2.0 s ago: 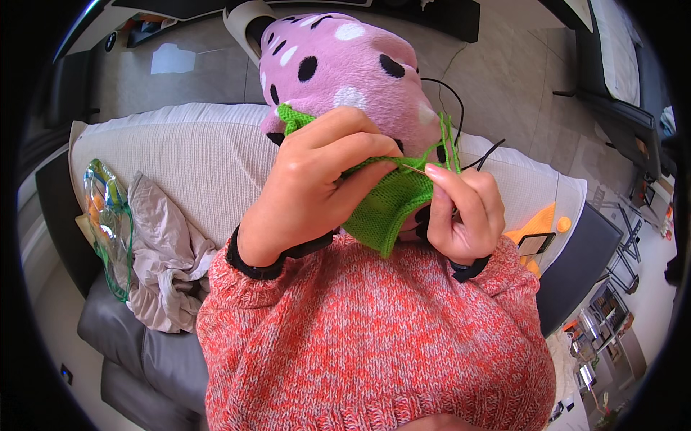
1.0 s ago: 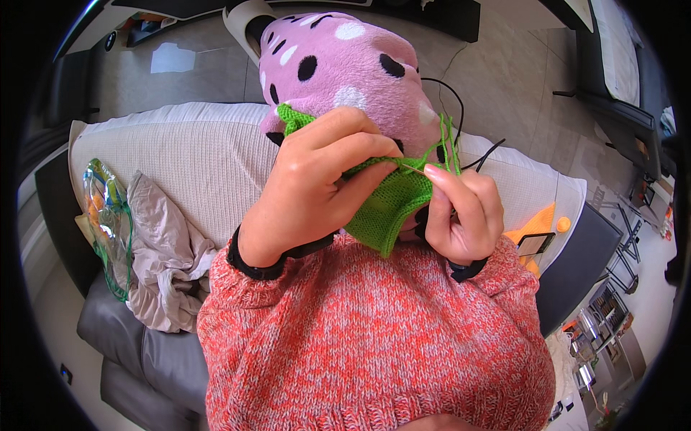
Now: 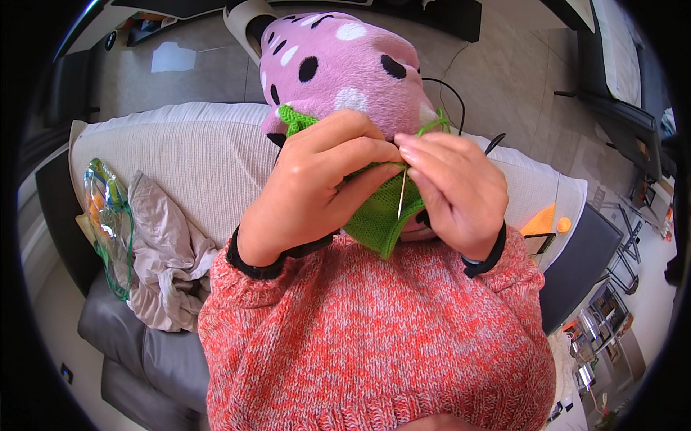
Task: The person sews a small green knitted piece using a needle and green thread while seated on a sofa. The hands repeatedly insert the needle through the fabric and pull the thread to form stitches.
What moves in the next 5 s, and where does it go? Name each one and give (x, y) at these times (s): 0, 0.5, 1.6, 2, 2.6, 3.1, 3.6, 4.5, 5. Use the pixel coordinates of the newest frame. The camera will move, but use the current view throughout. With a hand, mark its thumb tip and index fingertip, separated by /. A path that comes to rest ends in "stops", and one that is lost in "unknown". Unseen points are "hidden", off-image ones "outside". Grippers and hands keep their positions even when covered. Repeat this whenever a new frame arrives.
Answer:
green knitted piece: (380, 203) (383, 207) (400, 196) (397, 186) (392, 191) (393, 194) (395, 198) (399, 209) (390, 213)
metal sewing needle: (402, 194) hidden (651, 197) (606, 189) (427, 175) (424, 177) (423, 180) (417, 176) (416, 213)
green yarn thread: (436, 124) (439, 132) (548, 168) (506, 124) (446, 129) (427, 143) (417, 166) (426, 136) (438, 130)
left hand: (384, 173)/(391, 155) (387, 172)/(392, 157) (373, 175)/(396, 164) (398, 187)/(402, 170) (397, 186)/(399, 175) (397, 193)/(405, 181) (400, 198)/(410, 187) (395, 194)/(402, 180) (399, 185)/(401, 173)
right hand: (409, 169)/(407, 142) (418, 193)/(424, 184) (652, 196)/(650, 189) (589, 172)/(587, 152) (450, 164)/(443, 159) (435, 159)/(431, 160) (425, 163)/(423, 167) (424, 164)/(415, 155) (423, 191)/(420, 180)

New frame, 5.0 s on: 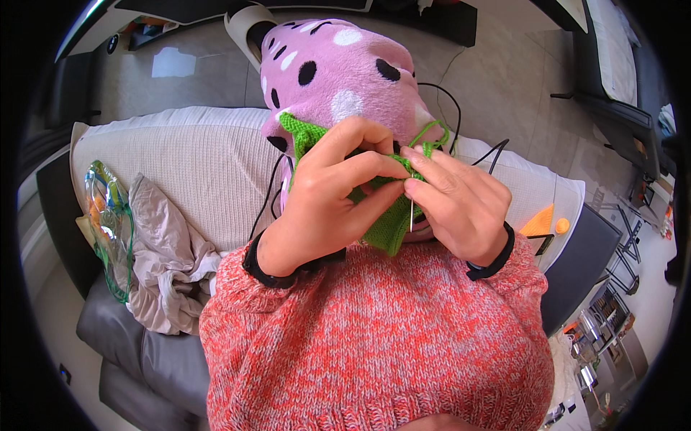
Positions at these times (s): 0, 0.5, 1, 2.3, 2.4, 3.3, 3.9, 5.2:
green knitted piece: (387, 211) (391, 206) (399, 203) (394, 199) stops
metal sewing needle: (411, 211) (659, 299) (658, 238) (419, 163) (419, 163) (411, 153) (410, 153) (429, 170)
green yarn thread: (432, 130) (530, 222) (536, 191) (445, 134) (444, 134) (421, 167) (422, 116) (424, 119)
left hand: (395, 184)/(397, 172) (391, 184)/(390, 172) (400, 181)/(395, 170) (392, 167)/(395, 152) (392, 167)/(394, 152) (392, 168)/(396, 153) (395, 169)/(395, 151) (398, 165)/(398, 148)
right hand: (419, 190)/(414, 178) (651, 297)/(647, 301) (654, 241)/(654, 229) (440, 171)/(435, 154) (439, 171)/(432, 155) (418, 150)/(411, 139) (421, 154)/(413, 134) (415, 178)/(411, 145)

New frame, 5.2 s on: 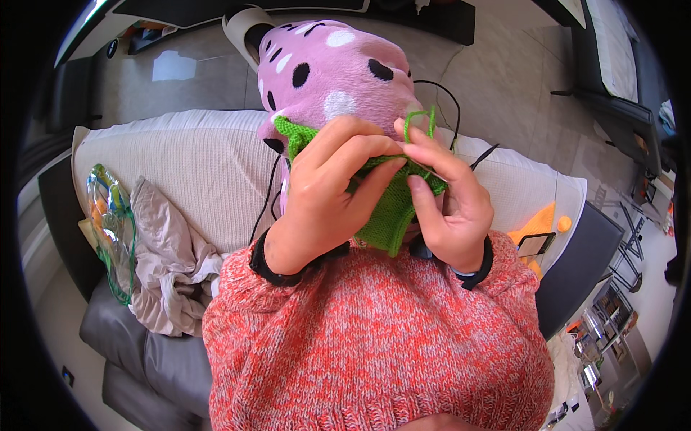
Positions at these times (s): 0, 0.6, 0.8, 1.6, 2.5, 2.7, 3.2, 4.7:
green knitted piece: (389, 203) (385, 211) (386, 209) (399, 200) (402, 193) (405, 192) (397, 189) (393, 194)
metal sewing needle: (425, 169) (391, 190) (478, 202) (665, 243) (417, 172) (424, 158) (451, 134) (416, 160)
green yarn thread: (419, 119) (415, 117) (417, 122) (533, 199) (442, 135) (437, 133) (428, 144) (432, 129)
left hand: (394, 165)/(393, 148) (394, 167)/(392, 149) (393, 176)/(392, 158) (390, 172)/(389, 164) (385, 173)/(389, 156) (389, 172)/(388, 158) (389, 174)/(389, 161) (383, 176)/(386, 162)
right hand: (411, 178)/(406, 145) (400, 173)/(403, 146) (400, 173)/(405, 153) (665, 256)/(666, 254) (420, 169)/(425, 152) (429, 164)/(435, 153) (437, 140)/(436, 134) (431, 153)/(426, 147)

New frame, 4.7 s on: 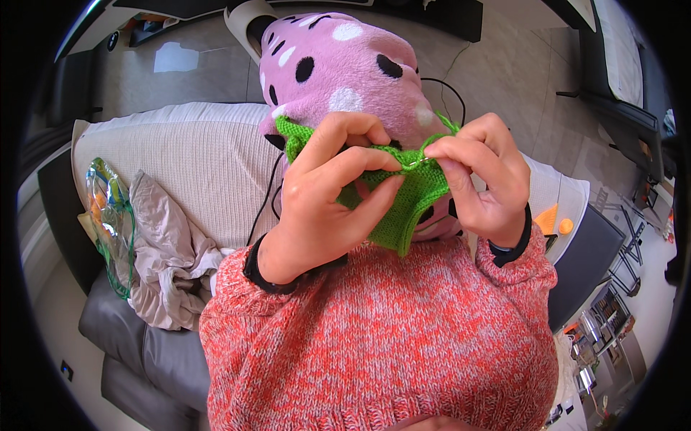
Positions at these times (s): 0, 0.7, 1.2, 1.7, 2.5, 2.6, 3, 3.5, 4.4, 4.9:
green knitted piece: (397, 196) (399, 202) (399, 204) (393, 215) (402, 202) (402, 203) (408, 198) (399, 189) (374, 169) (378, 166)
metal sewing needle: (422, 162) (418, 171) (413, 171) (401, 212) (450, 188) (456, 186) (479, 174) hidden hidden hidden
green yarn thread: (441, 129) (412, 164) (429, 130) (437, 129) (534, 215) (538, 210) (461, 141) (440, 140) (451, 112) (450, 107)
left hand: (388, 176)/(391, 163) (391, 181)/(394, 168) (390, 186)/(395, 168) (393, 176)/(397, 163) (394, 178)/(391, 170) (394, 177)/(393, 169) (392, 178)/(390, 166) (374, 180)/(374, 169) (281, 139)/(298, 135) (301, 139)/(301, 124)
right hand: (438, 155)/(434, 148) (426, 159)/(420, 159) (423, 160)/(415, 155) (410, 191)/(409, 172) (652, 298)/(652, 299) (653, 279)/(654, 277) (470, 193)/(498, 170) (439, 167)/(433, 166) (465, 129)/(454, 132) (455, 124)/(447, 127)

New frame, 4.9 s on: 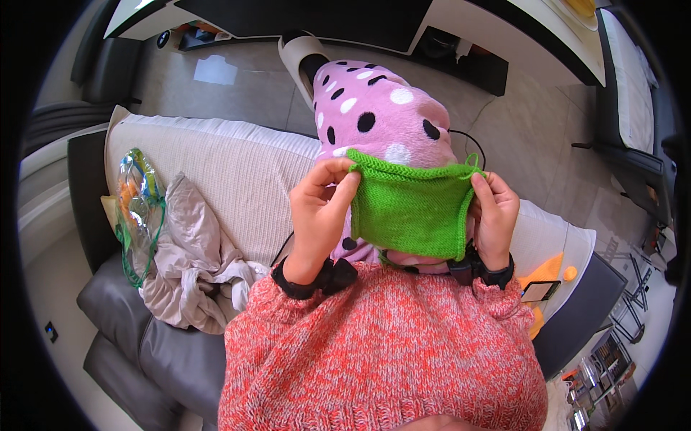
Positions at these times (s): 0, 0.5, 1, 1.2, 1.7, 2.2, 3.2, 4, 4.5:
green knitted piece: (410, 207) (409, 206) (434, 212) (441, 212) (442, 210) (437, 221) (416, 232) (427, 218) (431, 214)
metal sewing needle: hidden hidden hidden hidden hidden hidden hidden (454, 211) (463, 196)
green yarn thread: (472, 163) (468, 159) (460, 165) (462, 166) (465, 187) (465, 191) (458, 192) (449, 168) (451, 168)
left hand: (352, 176)/(353, 164) (346, 166)/(347, 155) (420, 182)/(438, 165) (432, 183)/(435, 179) (416, 196)/(431, 182) (432, 194)/(433, 207) (408, 199)/(414, 214) (423, 190)/(416, 190) (422, 180)/(432, 165)
right hand: (474, 177)/(468, 179) (471, 175)/(464, 175) (474, 181)/(465, 188) (485, 183)/(478, 191) (470, 212)/(460, 208) (472, 213)/(461, 215) (462, 218)/(457, 217) (448, 204)/(448, 178) (446, 187)/(440, 163)

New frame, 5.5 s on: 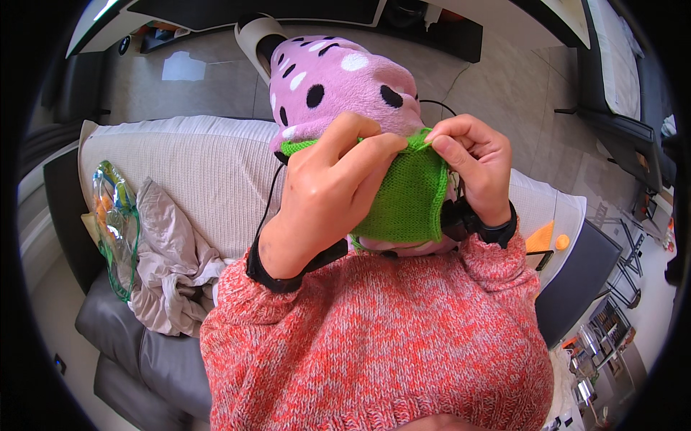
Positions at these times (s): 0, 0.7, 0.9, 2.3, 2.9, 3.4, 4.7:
green knitted piece: (399, 189) (394, 193) hidden (388, 204) (393, 199) (399, 198) (401, 196)
metal sewing needle: (423, 147) (415, 151) (413, 151) (399, 177) (664, 279) (659, 202) (446, 135)
green yarn thread: (423, 138) (425, 131) (424, 131) (424, 120) (534, 199) (545, 170) (426, 151)
right hand: (435, 141)/(428, 134) (439, 152)/(424, 139) (435, 151)/(424, 137) (406, 170)/(408, 152) (654, 275)/(651, 278) (648, 211)/(649, 194) (437, 150)/(443, 135)

